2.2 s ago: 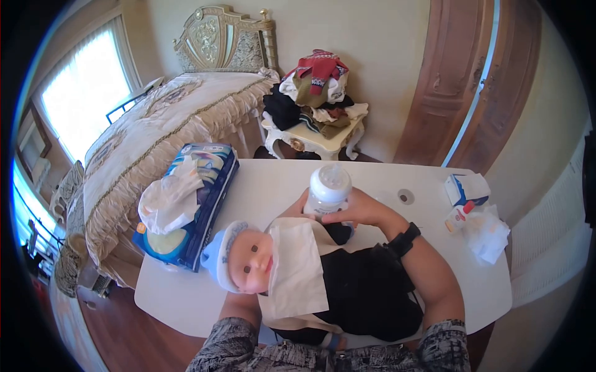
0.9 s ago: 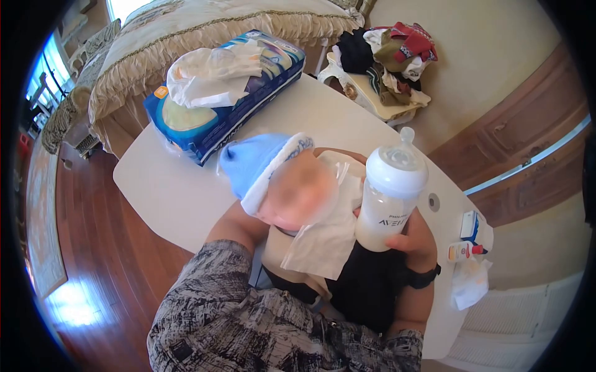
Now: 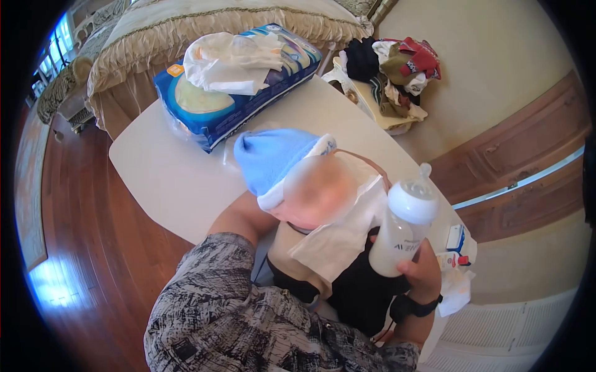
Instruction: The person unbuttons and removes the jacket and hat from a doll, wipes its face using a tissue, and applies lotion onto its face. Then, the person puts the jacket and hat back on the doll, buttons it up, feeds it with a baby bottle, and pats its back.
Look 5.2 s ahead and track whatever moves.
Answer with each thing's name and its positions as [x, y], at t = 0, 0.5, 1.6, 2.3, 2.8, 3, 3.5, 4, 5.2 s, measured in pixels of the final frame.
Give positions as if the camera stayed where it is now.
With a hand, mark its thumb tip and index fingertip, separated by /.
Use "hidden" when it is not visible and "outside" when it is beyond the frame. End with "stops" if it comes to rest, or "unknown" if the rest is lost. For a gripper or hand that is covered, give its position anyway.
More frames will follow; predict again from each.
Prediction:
baby bottle: [404, 228] [434, 244] [401, 228] [444, 200] [423, 198] [406, 207] [391, 210] [387, 209] [394, 214]
left hand: [308, 221]/[304, 202] [325, 216]/[322, 195] unknown
right hand: [400, 267]/[388, 224] [429, 285]/[420, 217] [412, 272]/[376, 219] [434, 239]/[437, 184] [455, 218]/[442, 183] [444, 217]/[430, 185] [430, 209]/[411, 186] [425, 207]/[406, 187] [431, 220]/[417, 192]

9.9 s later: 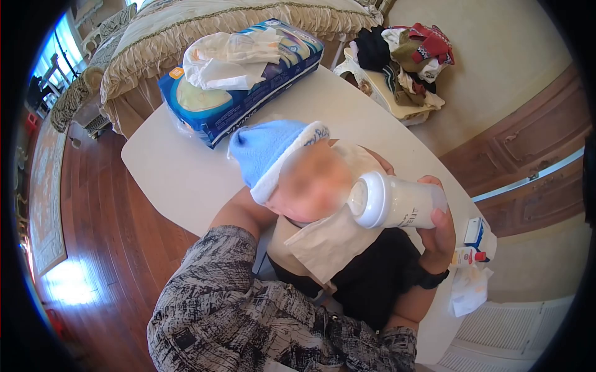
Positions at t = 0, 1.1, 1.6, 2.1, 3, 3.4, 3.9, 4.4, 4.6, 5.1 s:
baby doll with blue hat: [329, 232] [345, 221] [343, 220] [339, 221] [343, 223] stops
baby bottle: [396, 202] [407, 241] [383, 235] stops
right hand: [436, 211]/[422, 179] [456, 255]/[436, 228] [423, 245]/[408, 227] [419, 253]/[410, 229] [422, 248]/[407, 229] [416, 256]/[410, 231] stops

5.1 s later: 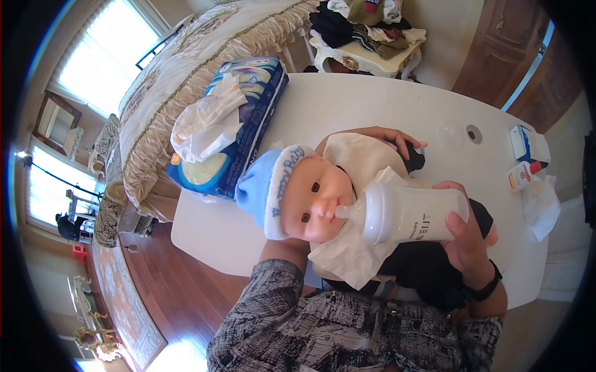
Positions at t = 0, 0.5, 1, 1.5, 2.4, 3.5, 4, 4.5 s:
baby doll with blue hat: [362, 218] [364, 219] [363, 219] [364, 220] [358, 223] [375, 230] [374, 229] [360, 227]
baby bottle: [410, 213] [410, 213] [410, 212] [410, 213] [405, 223] [493, 152] [500, 156] [495, 165]
left hand: [332, 180]/[330, 170] [340, 179]/[336, 170] [338, 179]/[335, 169] [335, 179]/[334, 170] [337, 179]/[334, 171] [405, 176]/[403, 167] [396, 176]/[393, 169] [343, 183]/[341, 178]
right hand: [448, 215]/[438, 187] [447, 211]/[437, 186] [446, 214]/[437, 187] [444, 219]/[436, 189] [424, 256]/[432, 198] [473, 175]/[483, 146] [480, 174]/[493, 151] [491, 190]/[502, 169]

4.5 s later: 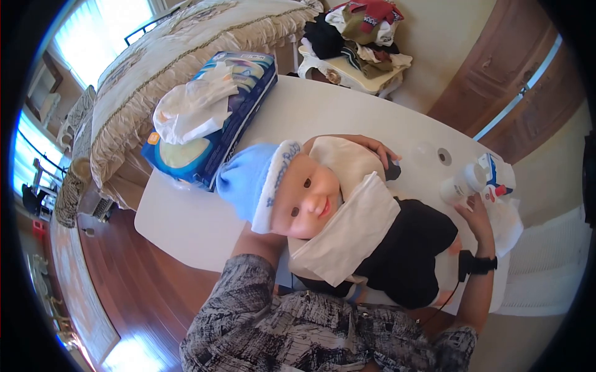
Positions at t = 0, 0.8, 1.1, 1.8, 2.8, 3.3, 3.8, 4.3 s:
baby doll with blue hat: [346, 221] [331, 219] [330, 218] [329, 219] [332, 221] [363, 224] [386, 228] [371, 231]
flat white tissue: [347, 231] [332, 245] [308, 248] [330, 243] [344, 234] stops
left hand: [335, 179]/[332, 174] [311, 179]/[308, 176] [307, 180]/[304, 177] [308, 183]/[306, 179] [322, 181]/[318, 179] [397, 185]/[393, 182] [447, 192]/[443, 189] [405, 167]/[401, 165]
right hand: [457, 207]/[469, 190] [359, 211]/[366, 198] [315, 219]/[312, 206] [355, 209]/[353, 195] [358, 244]/[349, 221] [362, 266]/[349, 238] [464, 209]/[472, 199] [450, 200]/[458, 180]

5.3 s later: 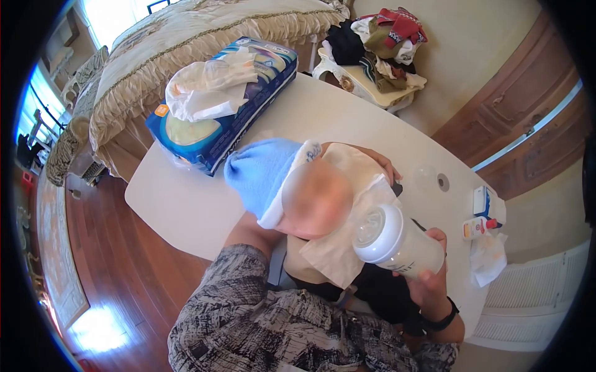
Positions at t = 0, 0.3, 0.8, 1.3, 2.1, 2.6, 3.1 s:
baby doll with blue hat: [338, 223] [339, 225] [334, 223] [330, 222] [326, 224] [325, 224] hidden
baby bottle: [398, 243] [393, 246] [393, 246] [391, 244] stops
left hand: [343, 178]/[338, 177] [345, 179]/[341, 178] [336, 184]/[332, 185] [331, 187]/[328, 188] [330, 203]/[325, 207] [334, 205]/[328, 206] unknown
right hand: [424, 272]/[428, 231] [414, 275]/[421, 239] [409, 280]/[431, 239] [409, 277]/[427, 237] stops

